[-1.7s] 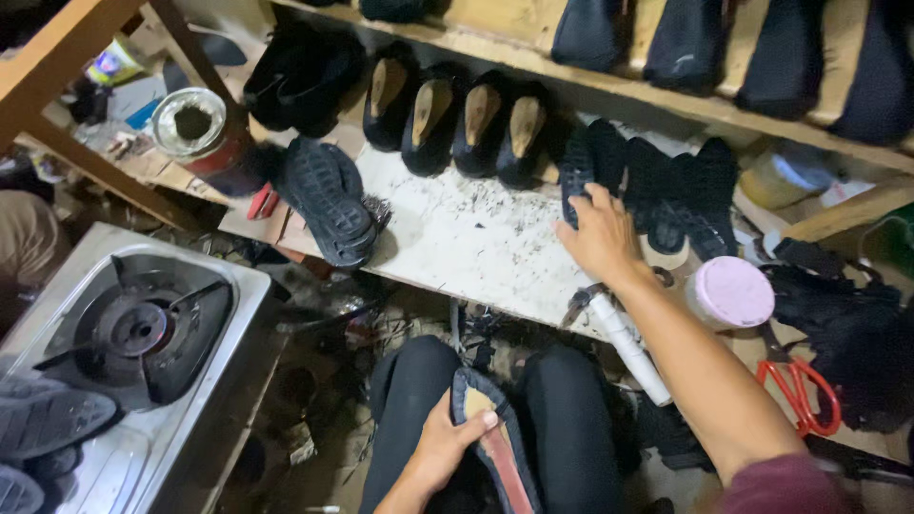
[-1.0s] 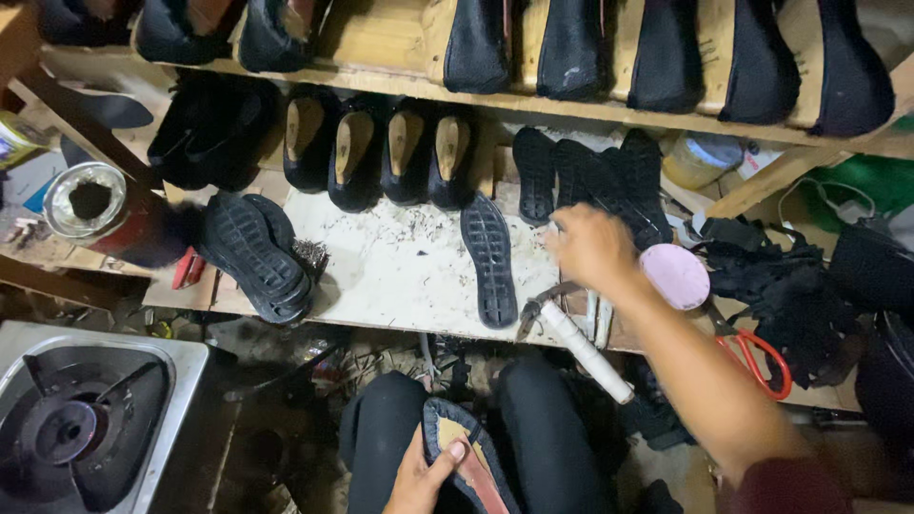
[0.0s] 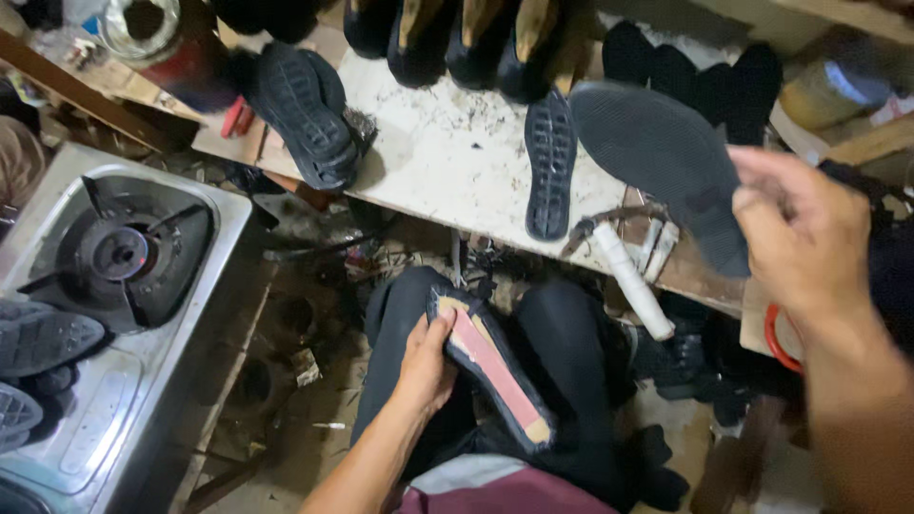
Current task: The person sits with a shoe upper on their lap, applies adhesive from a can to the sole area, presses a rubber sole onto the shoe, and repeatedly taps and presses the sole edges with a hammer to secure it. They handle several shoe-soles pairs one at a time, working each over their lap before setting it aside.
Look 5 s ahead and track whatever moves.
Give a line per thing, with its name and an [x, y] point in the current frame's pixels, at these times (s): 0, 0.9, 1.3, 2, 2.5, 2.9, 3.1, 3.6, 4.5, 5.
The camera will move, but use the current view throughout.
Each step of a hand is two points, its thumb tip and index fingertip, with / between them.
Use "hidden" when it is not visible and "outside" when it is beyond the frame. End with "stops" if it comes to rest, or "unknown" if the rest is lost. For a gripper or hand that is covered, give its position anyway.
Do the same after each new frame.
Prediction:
black shoe upper on wooden last: [491, 368] [505, 445] [507, 448] [497, 471] [481, 478] [467, 486] [462, 485] [474, 487] [509, 409] [503, 403]
black rubber sole: [668, 168] [536, 466] [527, 459] [505, 486] [480, 502] [466, 511] [461, 513] outside [517, 437] [498, 436]
left hand: [450, 303]/[463, 296] [456, 399]/[490, 377] [458, 411]/[496, 385] [459, 457]/[474, 423] [439, 477]/[451, 451] [439, 496]/[437, 472] [423, 496]/[423, 468] [441, 500]/[432, 477] [490, 459]/[480, 420] [497, 397]/[490, 371]
right hand: [742, 205]/[733, 168] [551, 468]/[544, 443] [549, 462]/[542, 439] [527, 497]/[523, 474] outside/[501, 506] outside/[490, 513] outside outside/[518, 508] [547, 411]/[554, 381] [522, 409]/[527, 383]

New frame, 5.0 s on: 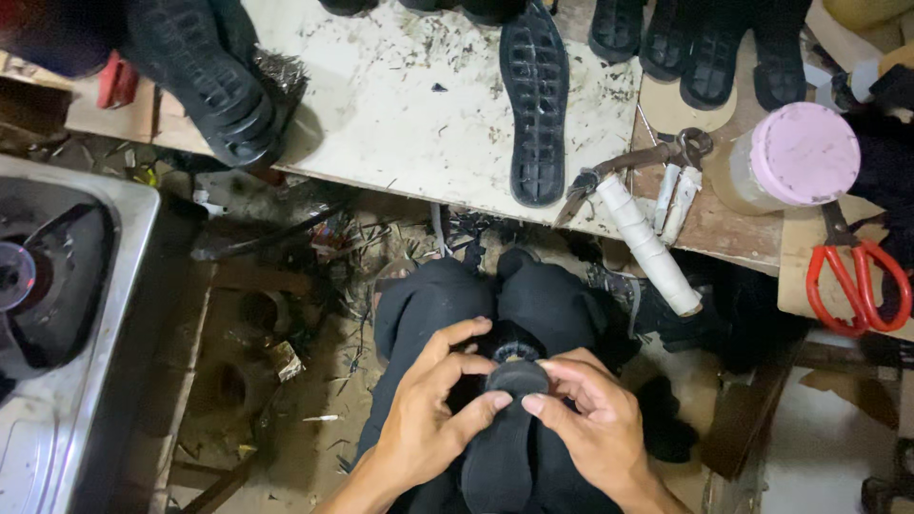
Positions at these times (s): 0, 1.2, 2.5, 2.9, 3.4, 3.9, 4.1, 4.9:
black shoe upper on wooden last: [508, 400] [511, 445] outside outside outside outside outside outside
black rubber sole: [506, 435] [511, 471] outside outside outside outside outside outside
left hand: [501, 400]/[490, 367] [523, 438]/[521, 389] outside outside outside outside/[508, 475] outside/[511, 482] outside
right hand: [531, 401]/[536, 369] [535, 433]/[547, 408] outside outside outside/[524, 491] outside/[550, 500] outside outside/[529, 513]

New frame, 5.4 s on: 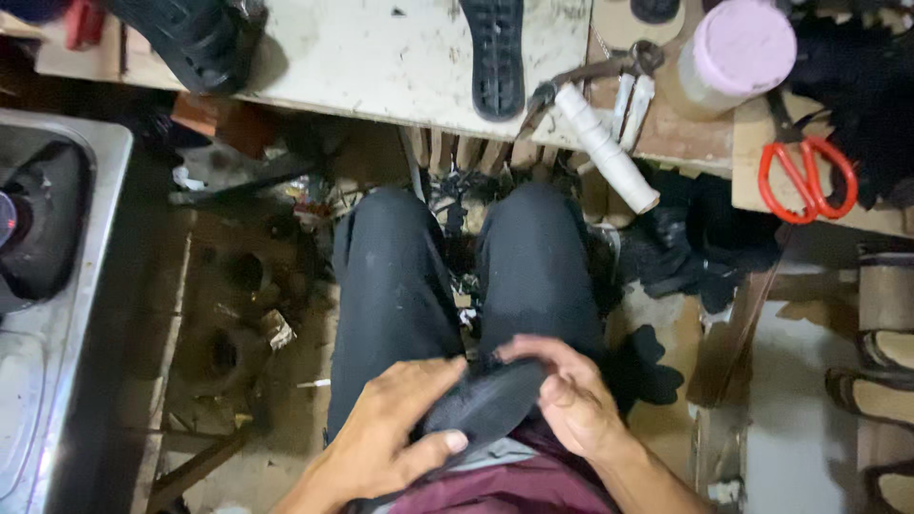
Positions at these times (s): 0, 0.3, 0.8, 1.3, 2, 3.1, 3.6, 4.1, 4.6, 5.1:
black shoe upper on wooden last: [464, 407] [465, 356] [478, 357] [469, 367] [484, 352] [476, 312] [489, 313] [548, 417] [551, 365] [472, 314]
black rubber sole: [483, 408] [427, 359] [443, 363] [471, 371] [512, 344] [499, 309] [510, 302] [567, 417] [527, 357] [500, 318]
hammer with white handle: [600, 143] [600, 143] [600, 143] [588, 125] [580, 377] [583, 304] [600, 317] [685, 405] [690, 424] [600, 461]
left hand: [458, 441]/[460, 358] [435, 371]/[399, 243] [451, 341]/[402, 234] [442, 291]/[443, 266] [469, 241]/[488, 260] [516, 287]/[484, 260] [517, 334]/[507, 259] [563, 450]/[580, 347] [552, 442]/[568, 384] [454, 310]/[508, 335]
right hand: [541, 390]/[515, 351] [500, 410]/[458, 347] [492, 408]/[493, 340] [575, 174]/[592, 133] [560, 332]/[546, 307] [530, 267]/[522, 263] [585, 279]/[551, 258] [632, 379]/[595, 365] [643, 377]/[638, 330] [566, 451]/[564, 413]

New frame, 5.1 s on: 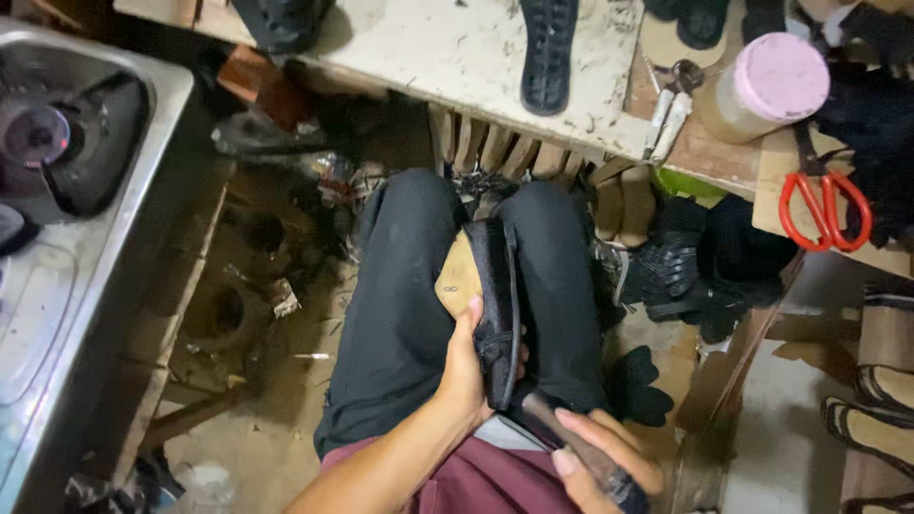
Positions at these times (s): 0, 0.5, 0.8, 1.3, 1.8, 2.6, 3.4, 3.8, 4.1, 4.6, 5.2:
black shoe upper on wooden last: [486, 307] [482, 307] [483, 318] [489, 321] [499, 326] [486, 301] [490, 293] [493, 289] [482, 273] [489, 367] [513, 373]
black rubber sole: [513, 314] [513, 314] [516, 322] [522, 325] [543, 327] [517, 301] [523, 291] [526, 287] [515, 278] [530, 377] [559, 380]
hammer with white handle: [593, 464] [571, 432] [577, 405] [568, 351] [598, 378] [597, 347] [605, 316] [606, 289] [601, 316] [611, 401] [612, 395]
left hand: [469, 300]/[518, 332] [471, 313]/[507, 327] [471, 324]/[505, 343] [476, 334]/[506, 336] [486, 298]/[488, 248] [509, 260]/[497, 247] [511, 260]/[504, 251] [513, 261]/[506, 245] [492, 284]/[487, 236] [496, 415]/[499, 349] [459, 368]/[456, 336]
right hand: [562, 448]/[565, 411] [533, 407]/[540, 380] [543, 386]/[545, 366] [552, 311]/[549, 304] [587, 338]/[564, 325] [562, 326]/[561, 308] [570, 310]/[557, 302] [577, 274]/[559, 272] [586, 310]/[560, 296] [589, 405]/[564, 376] [537, 425]/[554, 319]

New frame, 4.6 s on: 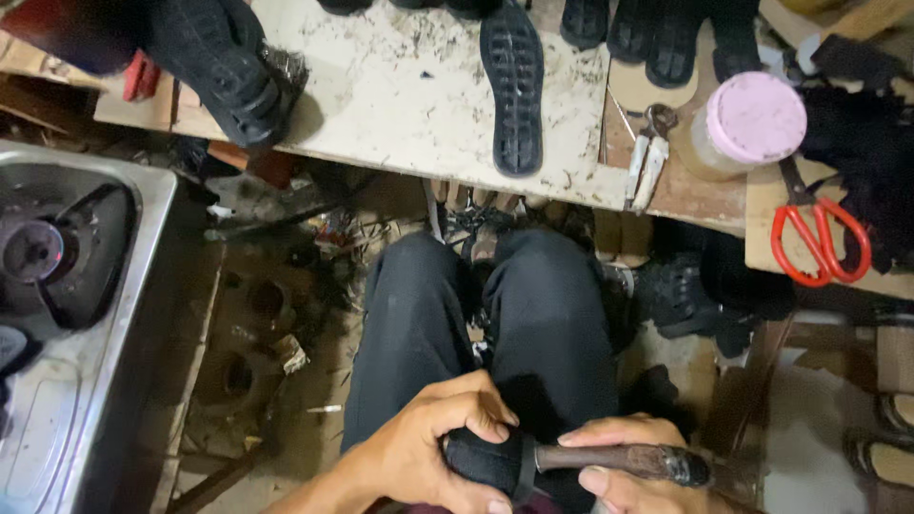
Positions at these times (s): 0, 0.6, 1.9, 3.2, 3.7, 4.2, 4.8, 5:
black shoe upper on wooden last: [483, 457] [506, 467] [490, 385] [492, 394] [479, 325] [491, 304] stops
black rubber sole: [526, 465] [554, 471] [518, 385] [521, 412] [479, 316] [491, 295] stops
hammer with white handle: [617, 468] [608, 490] [595, 457] [586, 424] [547, 396] [517, 342] [629, 394] [567, 357]
left hand: [494, 510]/[491, 438] [450, 467]/[448, 424] [490, 427]/[483, 380] [461, 447]/[476, 371] [424, 337]/[414, 289] [433, 297]/[431, 269] [434, 299]/[434, 274] [437, 295]/[438, 268]
right hand: [595, 476]/[567, 442] outside/[541, 410] [569, 446]/[555, 430] [562, 405]/[564, 388] [539, 426]/[543, 363] [511, 367]/[525, 335] [591, 430]/[585, 390] [555, 389]/[563, 364]

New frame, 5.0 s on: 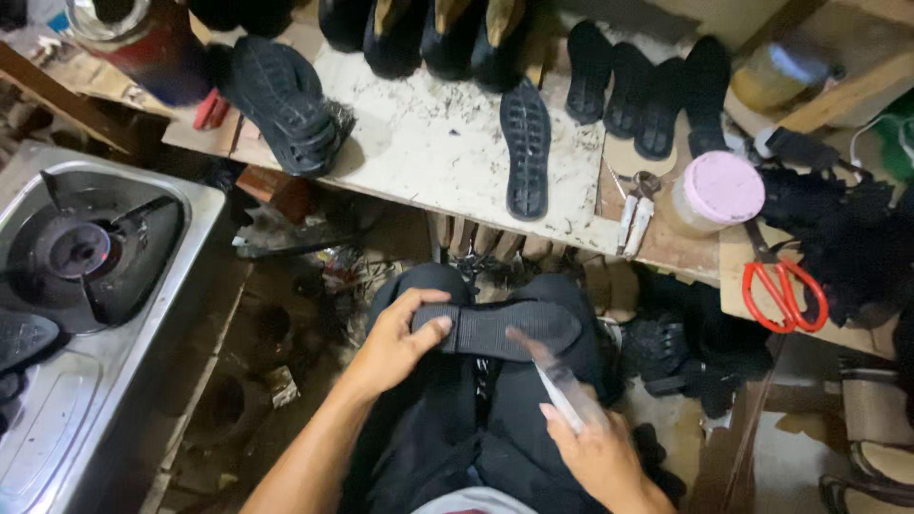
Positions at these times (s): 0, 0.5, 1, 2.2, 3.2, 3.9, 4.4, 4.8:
hammer with white handle: [563, 391] [747, 458] [776, 476] [570, 390] [482, 378] [573, 397] [560, 389] [766, 430]
left hand: [449, 324]/[450, 301] [481, 341]/[494, 291] [479, 338]/[492, 297] [449, 358]/[442, 268] [448, 354]/[424, 291] [449, 380]/[422, 318] [440, 380]/[431, 318] [473, 361]/[490, 300]
right hand: [552, 422]/[559, 399] [637, 478]/[616, 461] [670, 459]/[643, 428] [553, 407]/[563, 376] [490, 395]/[495, 362] [523, 421]/[517, 381] [544, 408]/[558, 390] [669, 449]/[674, 407]

